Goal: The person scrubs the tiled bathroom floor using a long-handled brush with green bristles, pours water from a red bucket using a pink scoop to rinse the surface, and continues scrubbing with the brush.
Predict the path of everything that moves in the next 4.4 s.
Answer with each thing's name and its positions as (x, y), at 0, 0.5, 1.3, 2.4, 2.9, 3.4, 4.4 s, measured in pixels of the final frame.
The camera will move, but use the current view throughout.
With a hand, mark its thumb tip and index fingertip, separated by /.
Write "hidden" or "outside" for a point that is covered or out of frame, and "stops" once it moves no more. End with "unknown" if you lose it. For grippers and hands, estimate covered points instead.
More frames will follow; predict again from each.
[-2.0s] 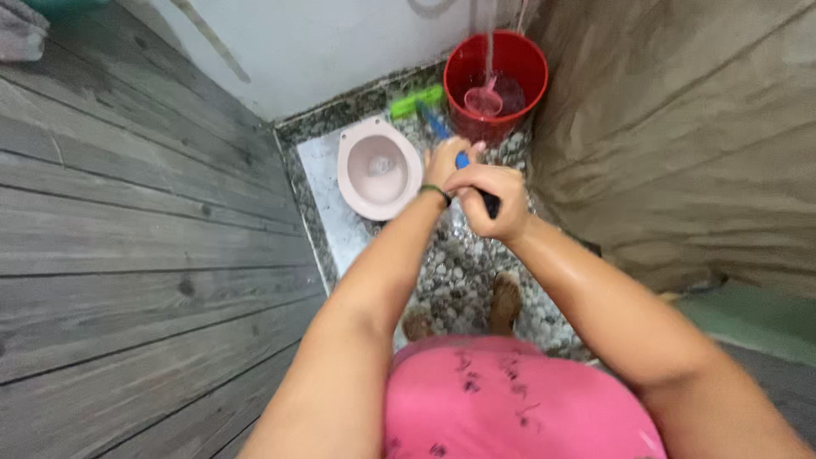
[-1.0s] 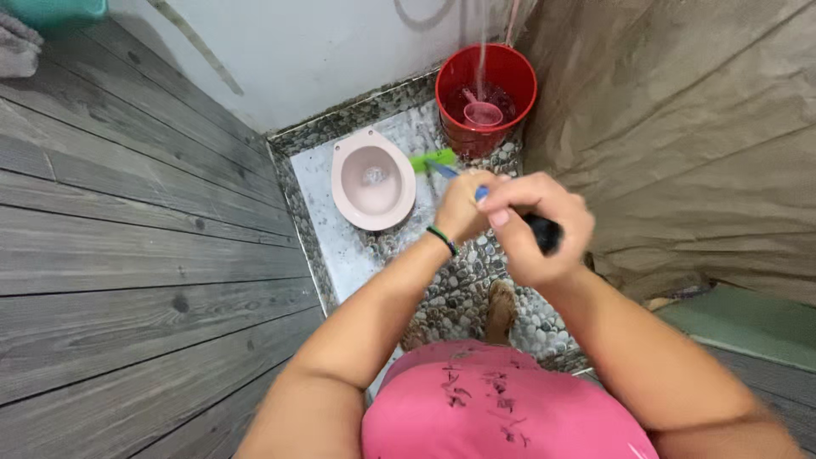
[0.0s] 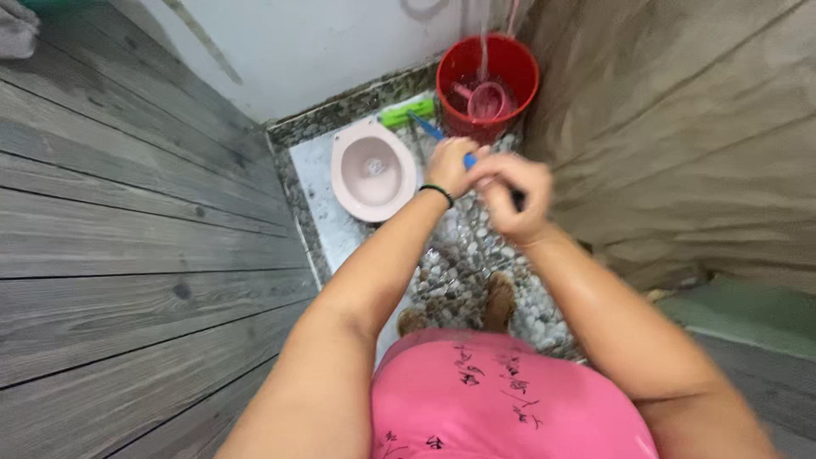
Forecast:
long blue-handled brush with green head: (453, 147) (465, 176) (461, 147) (405, 139) (354, 288) (287, 321) (327, 394)
left hand: (482, 166)/(472, 160) (501, 187)/(494, 187) (491, 159)/(487, 159) (447, 118)/(442, 120) (372, 236)/(382, 249) (305, 272)/(312, 283) (328, 350)/(341, 354)
right hand: (481, 182)/(468, 182) (510, 200)/(496, 201) (495, 163)/(485, 165) (402, 99)/(388, 107) (381, 254)/(376, 264) (281, 287)/(268, 298) (284, 373)/(279, 385)

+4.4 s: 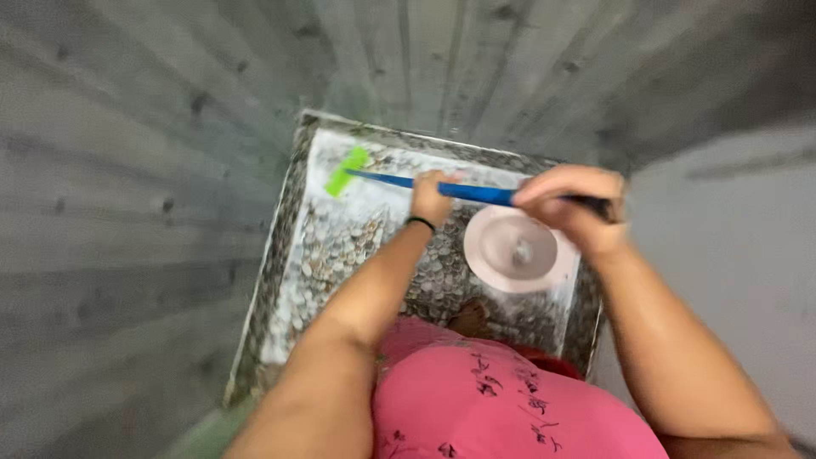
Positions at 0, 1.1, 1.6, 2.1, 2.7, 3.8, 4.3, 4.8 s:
long blue-handled brush with green head: (446, 190) (457, 201) (511, 172) (437, 182) (431, 163) (670, 43) (699, 58) (633, 146)
left hand: (461, 177)/(450, 187) (455, 196)/(450, 201) (518, 180)/(521, 167) (462, 178)/(462, 170) (453, 159)/(459, 144) (674, 51)/(670, 40) (742, 44)/(739, 34) (682, 250)/(674, 249)
right hand: (554, 210)/(536, 195) (484, 183)/(486, 178) (643, 151)/(631, 160) (551, 165)/(547, 161) (542, 125)/(534, 132) outside outside (711, 246)/(702, 239)

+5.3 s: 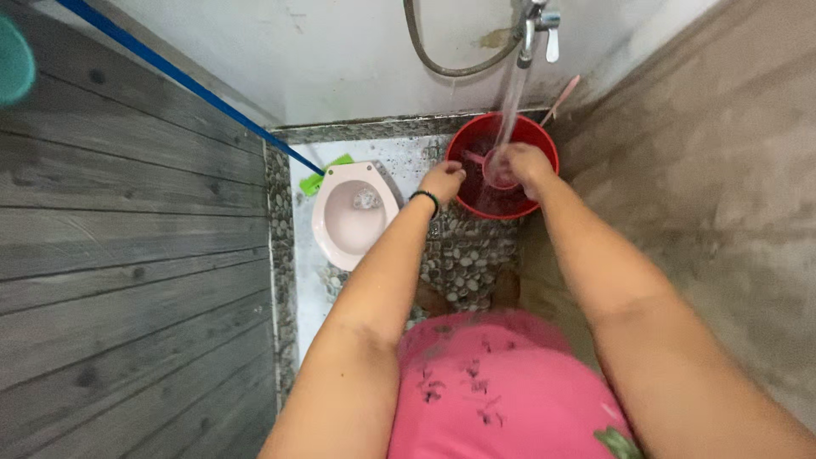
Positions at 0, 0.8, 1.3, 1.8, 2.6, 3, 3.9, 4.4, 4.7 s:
pink water scoop: (498, 167) (498, 167) (498, 167) (450, 185) (448, 200) (351, 65) outside outside (481, 156)
red plastic bucket: (502, 166) (479, 177) (475, 194) (465, 196) (474, 189) stops
left hand: (461, 172)/(456, 167) (463, 206)/(459, 204) (450, 220)/(451, 212) (441, 228)/(442, 211) (396, 220)/(396, 223) (284, 93)/(302, 81) (232, 13)/outside (363, 55)/(379, 47) (406, 149)/(412, 143)
right hand: (500, 151)/(492, 155) (457, 236)/(457, 230) (454, 232)/(460, 232) (450, 217)/(459, 219) (460, 230)/(461, 225) (400, 73)/(392, 95) outside outside (469, 151)/(469, 170)

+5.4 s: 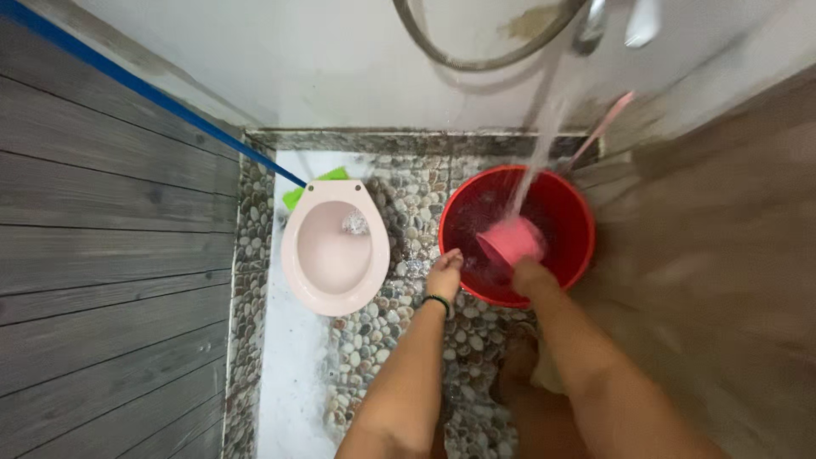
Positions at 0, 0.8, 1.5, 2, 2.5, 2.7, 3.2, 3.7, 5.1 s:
pink water scoop: (513, 244) (461, 244) outside outside outside (298, 221) (514, 254) (505, 245) hidden
left hand: (460, 257)/(458, 251) (414, 268)/(421, 264) outside/(26, 128) (37, 198)/(69, 199) (18, 188)/(50, 167) (269, 231)/(298, 226) (455, 281)/(454, 268) (441, 260)/(440, 243) outside
right hand: (518, 278)/(518, 272) (504, 279)/(497, 299) outside outside (39, 252)/(39, 218) (348, 275)/(343, 287) (512, 280)/(516, 284) (497, 268)/(503, 266) unknown

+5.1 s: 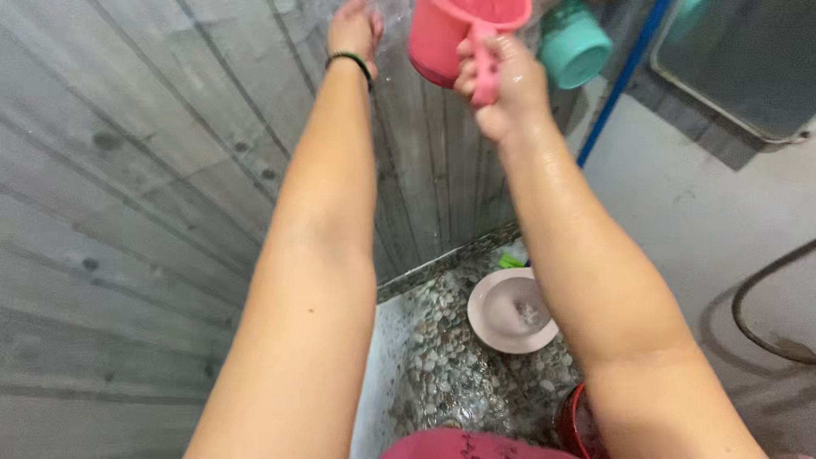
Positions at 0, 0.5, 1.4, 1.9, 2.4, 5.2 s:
pink water scoop: (462, 34) (476, 191) (449, 237) (608, 280) (630, 443) (337, 314)
left hand: (372, 16)/(380, 11) (401, 223)/(397, 223) (402, 238)/(406, 236) (559, 303)/(559, 305) (594, 406)/(589, 401) (266, 346)/(266, 342)
right hand: (485, 46)/(474, 44) (428, 243)/(438, 213) (442, 231)/(440, 234) (598, 324)/(587, 317) (610, 449)/(602, 449) (333, 295)/(332, 308)

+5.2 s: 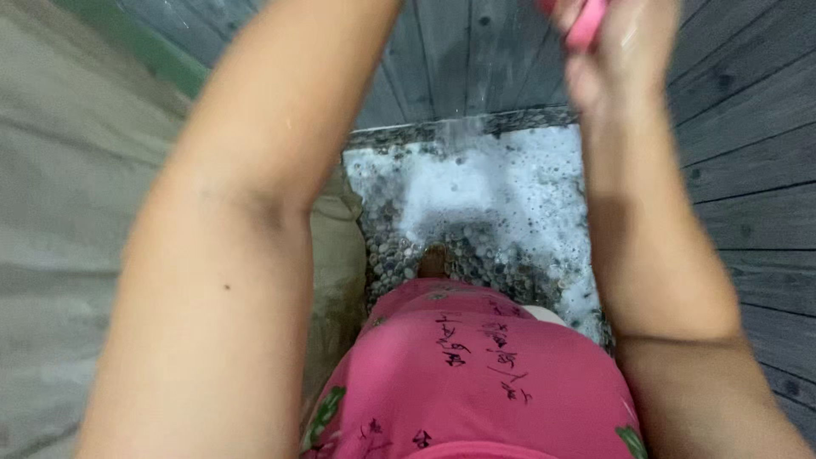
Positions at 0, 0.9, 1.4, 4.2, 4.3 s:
pink water scoop: (576, 15) (347, 85) (304, 120) (294, 144) (331, 121)
beige curtain: (83, 217) (83, 217) (94, 384) (99, 419) (102, 417)
left hand: (424, 44)/(423, 41) (234, 168)/(212, 147) (277, 132)/(278, 121) (181, 159)/(177, 145) (192, 153)/(189, 140)
right hand: outside (384, 141)/(378, 153) (355, 164)/(345, 166) (283, 125)/(287, 126) (331, 131)/(333, 133)

